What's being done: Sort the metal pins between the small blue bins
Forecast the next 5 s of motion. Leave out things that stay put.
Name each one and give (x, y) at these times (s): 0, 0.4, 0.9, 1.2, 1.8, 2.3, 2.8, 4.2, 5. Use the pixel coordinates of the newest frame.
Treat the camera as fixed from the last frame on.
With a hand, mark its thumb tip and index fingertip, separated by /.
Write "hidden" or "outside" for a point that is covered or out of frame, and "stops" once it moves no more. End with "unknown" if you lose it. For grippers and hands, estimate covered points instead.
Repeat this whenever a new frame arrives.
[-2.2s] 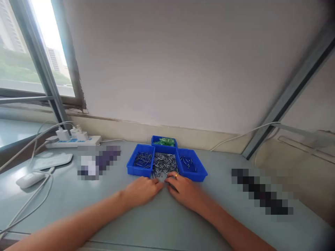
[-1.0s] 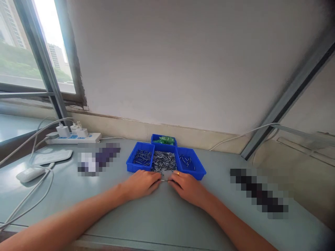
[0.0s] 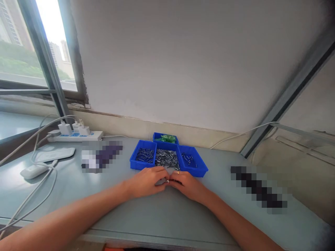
left hand: (165, 183)/(167, 183) (163, 182)/(163, 182) (165, 179)/(164, 181) (164, 180)/(159, 181) (167, 181)/(168, 180) (163, 182)/(163, 182) (168, 180)/(166, 182) (163, 177)/(161, 181) (165, 181)/(165, 181)
right hand: (168, 182)/(167, 185) (171, 182)/(169, 185) (174, 182)/(173, 186) (174, 177)/(172, 181) (171, 180)/(173, 189) (170, 183)/(170, 184) (173, 179)/(172, 184) (173, 179)/(175, 185) (171, 181)/(171, 186)

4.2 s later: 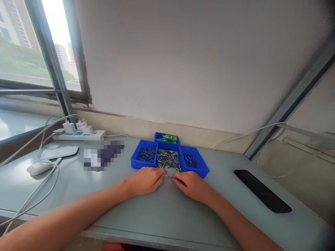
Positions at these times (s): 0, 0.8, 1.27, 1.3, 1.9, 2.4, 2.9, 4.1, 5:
left hand: (163, 177)/(161, 180) (165, 181)/(165, 181) (163, 178)/(162, 181) (163, 178)/(162, 181) (168, 178)/(166, 178) (168, 179)/(168, 178) (164, 183)/(163, 185) (164, 173)/(164, 173) (157, 176)/(154, 177)
right hand: (174, 179)/(176, 185) (171, 181)/(171, 186) (174, 180)/(176, 184) (174, 180)/(176, 184) (173, 177)/(173, 183) (172, 181)/(177, 187) (173, 188)/(174, 187) (183, 180)/(171, 178) (177, 178)/(171, 178)

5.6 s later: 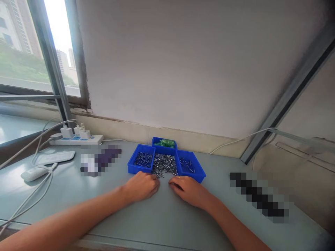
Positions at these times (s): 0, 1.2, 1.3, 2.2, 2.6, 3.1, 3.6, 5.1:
left hand: (157, 185)/(153, 187) (163, 199)/(159, 197) (163, 198)/(159, 196) (163, 190)/(163, 188) (164, 190)/(164, 190) (162, 187)/(159, 187) (164, 186)/(164, 186) (163, 191)/(166, 190)

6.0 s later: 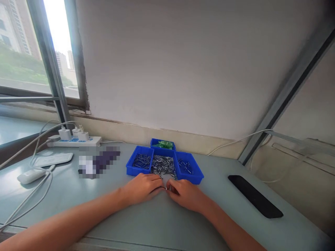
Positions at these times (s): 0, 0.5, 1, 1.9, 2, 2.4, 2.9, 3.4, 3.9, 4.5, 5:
right hand: (169, 191)/(168, 192) (170, 183)/(169, 187) (169, 186)/(170, 193) (168, 188)/(168, 191) (169, 186)/(169, 191) (168, 190)/(168, 195) (169, 184)/(168, 188) (167, 189)/(170, 199) (167, 191)/(167, 197) (169, 185)/(168, 190) (169, 187)/(168, 191)

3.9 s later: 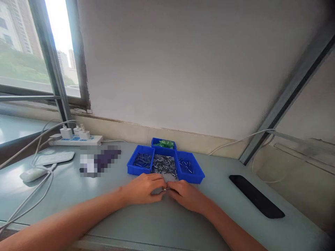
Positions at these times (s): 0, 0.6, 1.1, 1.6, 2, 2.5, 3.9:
small metal pin: (165, 190) (166, 183) (166, 184) (167, 184) (165, 185) (168, 183) hidden
left hand: (162, 192)/(164, 191) (161, 186)/(158, 187) (163, 186)/(159, 187) (161, 187)/(155, 189) (165, 188)/(162, 189) (161, 187)/(156, 188) (159, 189)/(155, 189)
right hand: (168, 190)/(168, 196) (170, 184)/(169, 189) (170, 186)/(168, 190) (170, 184)/(167, 186) (168, 189)/(168, 195) (171, 184)/(170, 187) (242, 183)/(249, 190)

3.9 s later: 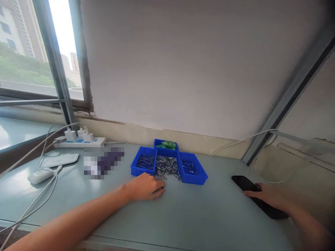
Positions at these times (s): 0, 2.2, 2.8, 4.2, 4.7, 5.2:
black smartphone: (260, 197) (260, 202) (266, 204) stops
left hand: (163, 191)/(159, 190) (158, 183)/(154, 184) (159, 186)/(156, 186) (160, 185)/(158, 187) (163, 182)/(160, 183) (165, 186)/(164, 187)
right hand: (245, 184)/(253, 191) (232, 175)/(234, 171) (170, 178)/(170, 180) (174, 188)/(171, 190) (173, 183)/(172, 186) (172, 187)/(172, 193)

